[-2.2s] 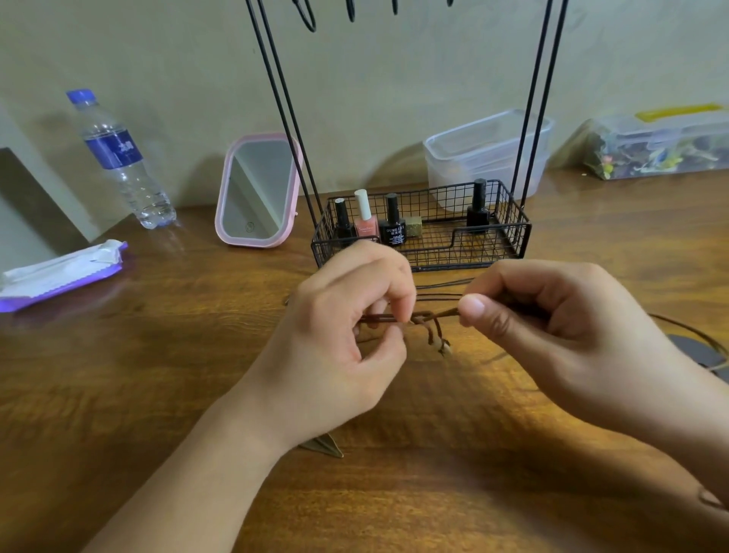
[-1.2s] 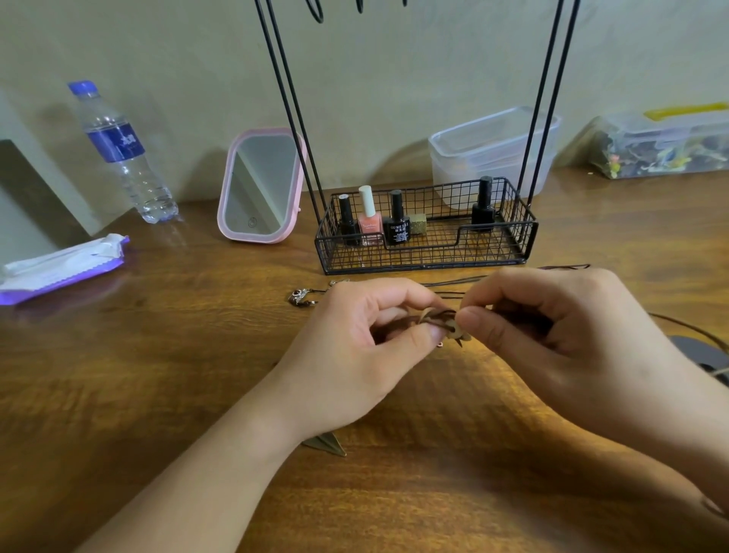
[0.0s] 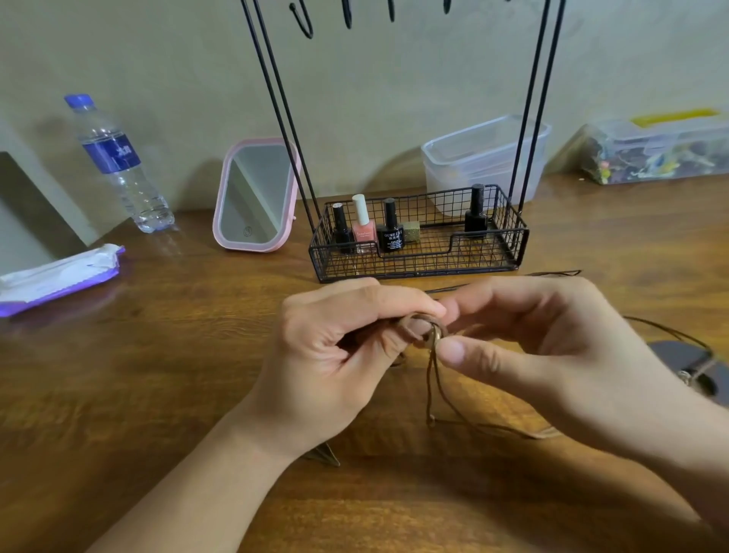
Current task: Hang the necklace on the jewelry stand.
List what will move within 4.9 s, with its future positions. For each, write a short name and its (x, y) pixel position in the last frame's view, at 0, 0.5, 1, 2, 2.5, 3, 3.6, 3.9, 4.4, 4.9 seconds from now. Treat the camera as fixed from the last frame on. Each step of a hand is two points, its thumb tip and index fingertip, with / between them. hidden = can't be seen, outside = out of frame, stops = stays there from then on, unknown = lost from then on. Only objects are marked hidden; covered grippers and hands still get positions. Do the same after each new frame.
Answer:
brown cord necklace with leaf pendant and white beads: (412, 322) (408, 331) (423, 298) (435, 329) (412, 336) (429, 403) (418, 387) (414, 379) (447, 402) hidden
brown cord necklace with dark round pendant: (439, 353) (426, 366) (451, 330) (494, 321) (494, 321) (500, 337) (488, 325) (504, 372) (495, 397) hidden
left hand: (419, 316)/(437, 300) (411, 306)/(425, 292) (436, 302)/(438, 311) (467, 339)/(462, 326) (411, 326)/(438, 320) (442, 414)/(472, 410) (484, 375)/(475, 377) (482, 372)/(473, 364) (452, 354)/(463, 364) unknown
right hand: (438, 356)/(422, 332) (437, 365)/(437, 374) (458, 290)/(469, 318) (503, 256)/(537, 313) (535, 264)/(531, 285) (504, 306)/(505, 316) (487, 288)/(540, 335) (488, 334)/(534, 370) (496, 363)/(578, 383) unknown

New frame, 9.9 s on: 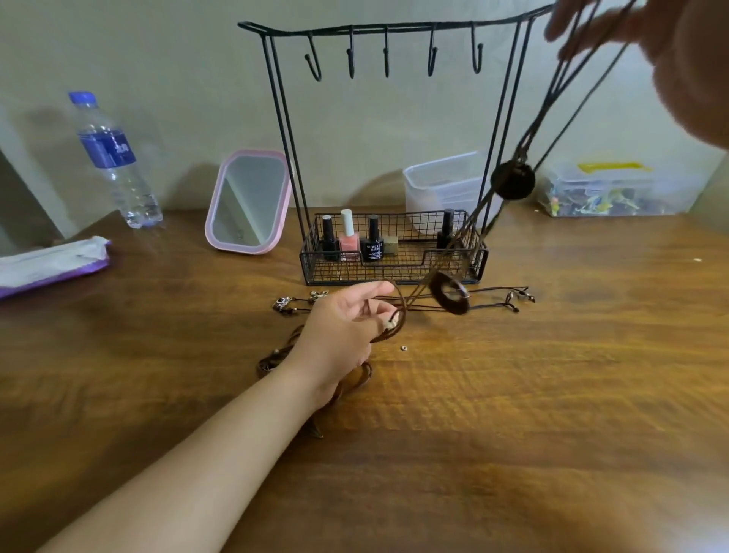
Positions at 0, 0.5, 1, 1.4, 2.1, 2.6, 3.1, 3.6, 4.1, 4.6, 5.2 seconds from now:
brown cord necklace with leaf pendant and white beads: hidden (393, 312) (394, 322) (395, 320) (404, 369) (418, 337) (404, 328) (335, 409) stops
tan cord necklace with gray ring pendant: hidden (569, 333) (566, 335) (566, 335) (566, 335) (566, 335) (566, 335) (559, 332) (425, 294) (442, 318) (464, 323)
brown cord necklace with dark round pendant: hidden (532, 346) (523, 322) (523, 322) hidden hidden hidden (423, 319) (320, 266) (249, 276) (280, 341)

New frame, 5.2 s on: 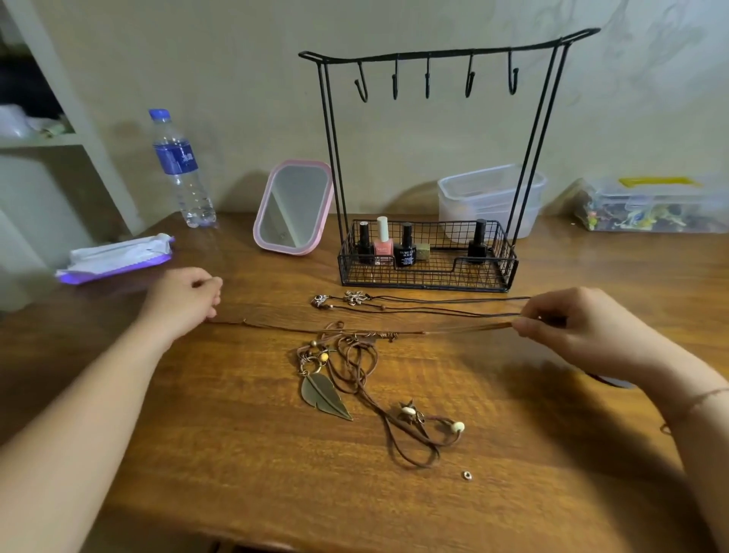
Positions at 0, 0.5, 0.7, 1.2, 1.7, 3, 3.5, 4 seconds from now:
brown cord necklace with leaf pendant and white beads: (364, 393) (364, 393) (364, 393) (364, 393) (364, 393) (388, 389) (403, 393) (402, 383)
tan cord necklace with gray ring pendant: (490, 327) (484, 302) (479, 274) (509, 297) (489, 333) (564, 339) stops
brown cord necklace with dark round pendant: (319, 332) (291, 326) (262, 320) (350, 284) (315, 317) (237, 310) stops
left hand: (217, 278)/(222, 297) (466, 317)/(461, 331) (443, 245)/(443, 277) (329, 292)/(305, 301) (285, 303)/(286, 293) (167, 363)/(200, 372) (183, 355)/(226, 349) (213, 350)/(224, 351)
right hand: (510, 320)/(522, 337) (500, 298)/(496, 304) (504, 296)/(500, 315) (547, 296)/(556, 315) (496, 327)/(504, 328) (642, 311)/(683, 358) (647, 372)/(664, 381) (618, 387)/(622, 381)

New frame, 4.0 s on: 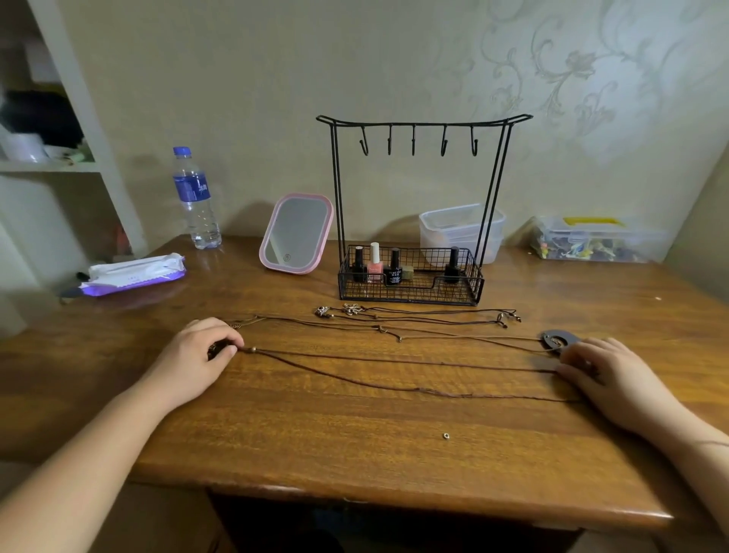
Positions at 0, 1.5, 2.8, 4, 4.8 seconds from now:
brown cord necklace with leaf pendant and white beads: (393, 376) (352, 334) stops
black cord necklace with silver flower-like pendant: (421, 311) (403, 312) (401, 267) (355, 188) (366, 194)
left hand: (233, 350)/(244, 350) (354, 308)/(359, 295) (323, 271)/(332, 271) (346, 280)/(350, 291) (357, 230)/(357, 228)
right hand: (559, 374)/(561, 369) (438, 303)/(435, 303) (499, 253)/(496, 252) (370, 109)/(352, 111) (402, 239)/(394, 237)

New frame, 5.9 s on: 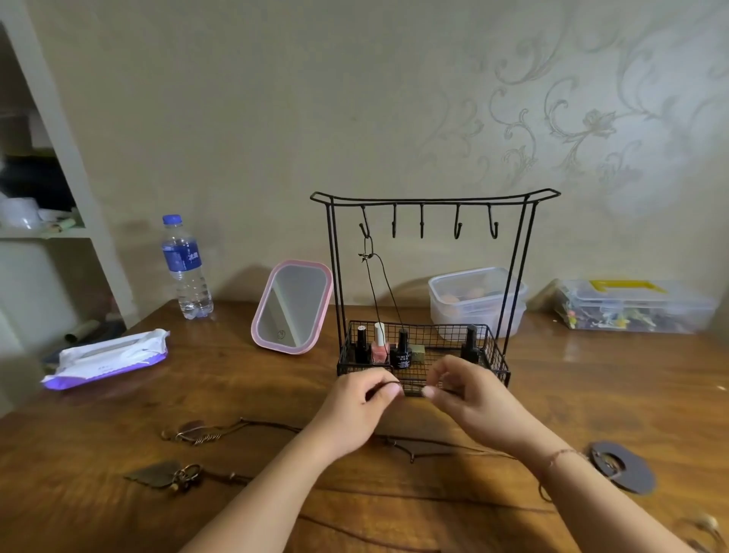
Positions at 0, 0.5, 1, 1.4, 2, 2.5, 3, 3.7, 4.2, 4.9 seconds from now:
tan cord necklace with gray ring pendant: (592, 461) (592, 461) (592, 461) (592, 461) (592, 461) (592, 461) (592, 461) (592, 461) (592, 461) (619, 479)
brown cord necklace with dark round pendant: (222, 430) (222, 430) (222, 430) (222, 430) (222, 430) (222, 430) (222, 430) (222, 430) (222, 430) (250, 443)
black cord necklace with small silver pendant: (412, 385) (435, 385) (445, 379) (447, 359) (399, 285) (388, 294) (389, 267) (392, 289) (394, 297) (394, 297)
left hand: (398, 384)/(407, 394) (432, 379)/(435, 393) (436, 375)/(431, 396) (422, 343)/(422, 370) (386, 351)/(390, 367) (405, 379)/(407, 394) (399, 279)/(411, 302) (396, 337)/(392, 354) (388, 388)/(395, 371) (462, 383)/(457, 388)
right hand: (422, 388)/(427, 389) (427, 388)/(432, 389) (434, 378)/(434, 383) (442, 340)/(451, 378) (409, 183)/(410, 212) (401, 226)/(402, 210) (396, 351)/(389, 343) (407, 369)/(413, 369) (404, 450)/(407, 435) (465, 381)/(468, 388)

